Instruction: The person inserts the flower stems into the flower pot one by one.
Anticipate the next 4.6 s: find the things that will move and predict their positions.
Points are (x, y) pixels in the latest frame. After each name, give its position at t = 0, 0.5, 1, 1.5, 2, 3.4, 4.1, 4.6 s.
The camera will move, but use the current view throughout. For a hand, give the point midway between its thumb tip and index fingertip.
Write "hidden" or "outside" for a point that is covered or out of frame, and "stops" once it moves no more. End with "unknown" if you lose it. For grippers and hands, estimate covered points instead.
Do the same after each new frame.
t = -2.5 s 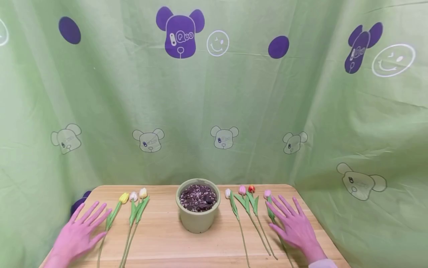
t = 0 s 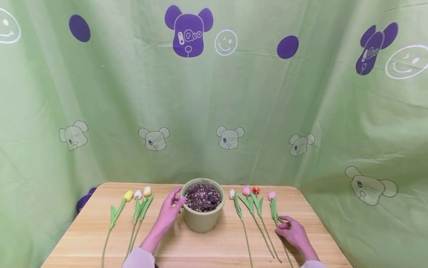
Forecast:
pink artificial tulip: (276, 217) (275, 218) (275, 218) (276, 217) (276, 217) (277, 211) (276, 199) (273, 191)
right hand: (287, 222) (287, 226) (286, 227) (287, 227) (287, 224) (288, 216) (285, 206) (281, 198)

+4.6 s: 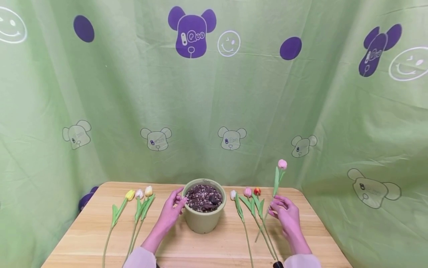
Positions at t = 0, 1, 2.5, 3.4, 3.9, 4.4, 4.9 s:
pink artificial tulip: (275, 192) (254, 168) (218, 157) (210, 155) (202, 158) stops
right hand: (282, 199) (259, 177) (225, 164) (216, 164) (210, 167) (208, 170) (206, 173)

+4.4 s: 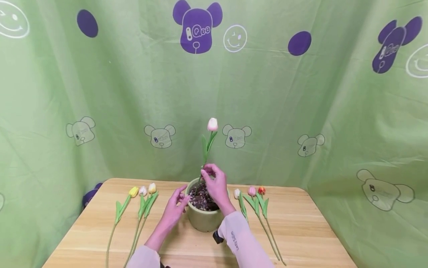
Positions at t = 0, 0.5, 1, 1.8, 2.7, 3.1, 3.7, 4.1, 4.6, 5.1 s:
pink artificial tulip: (205, 158) (204, 159) (201, 162) (196, 164) (193, 161) (194, 162) (182, 162) stops
right hand: (212, 169) (210, 172) (207, 175) (204, 179) (204, 177) (205, 177) (205, 176) (207, 175) (227, 170) (269, 183)

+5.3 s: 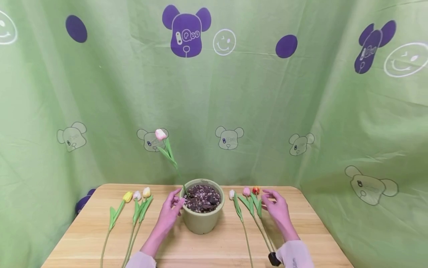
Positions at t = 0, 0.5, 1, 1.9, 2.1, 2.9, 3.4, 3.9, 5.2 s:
red and yellow artificial tulip: (259, 215) (259, 215) (259, 215) (260, 215) (262, 214) (268, 209) (272, 199) (270, 187) (251, 168)
right hand: (272, 192) (280, 215) (276, 221) (273, 226) (274, 226) (278, 218) (279, 209) (275, 197) (255, 179)

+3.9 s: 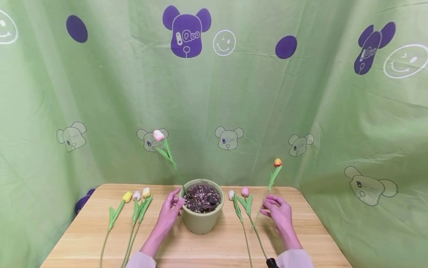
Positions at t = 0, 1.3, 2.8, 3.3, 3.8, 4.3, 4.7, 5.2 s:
red and yellow artificial tulip: (270, 188) (251, 168) (217, 154) (212, 154) (210, 155) (205, 157) (201, 160) (199, 163)
right hand: (274, 198) (255, 179) (222, 163) (218, 164) (215, 165) (211, 169) (209, 172) (207, 175)

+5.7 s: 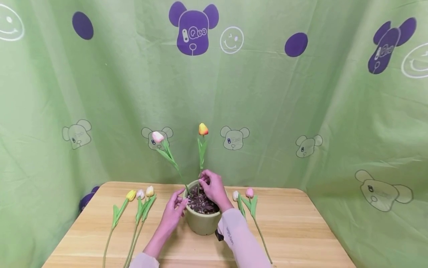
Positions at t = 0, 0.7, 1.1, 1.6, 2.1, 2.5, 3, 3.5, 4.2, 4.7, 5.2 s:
right hand: (210, 179) (209, 180) (211, 179) (210, 176) (217, 172) (241, 177) (275, 197) (276, 217) (269, 225) stops

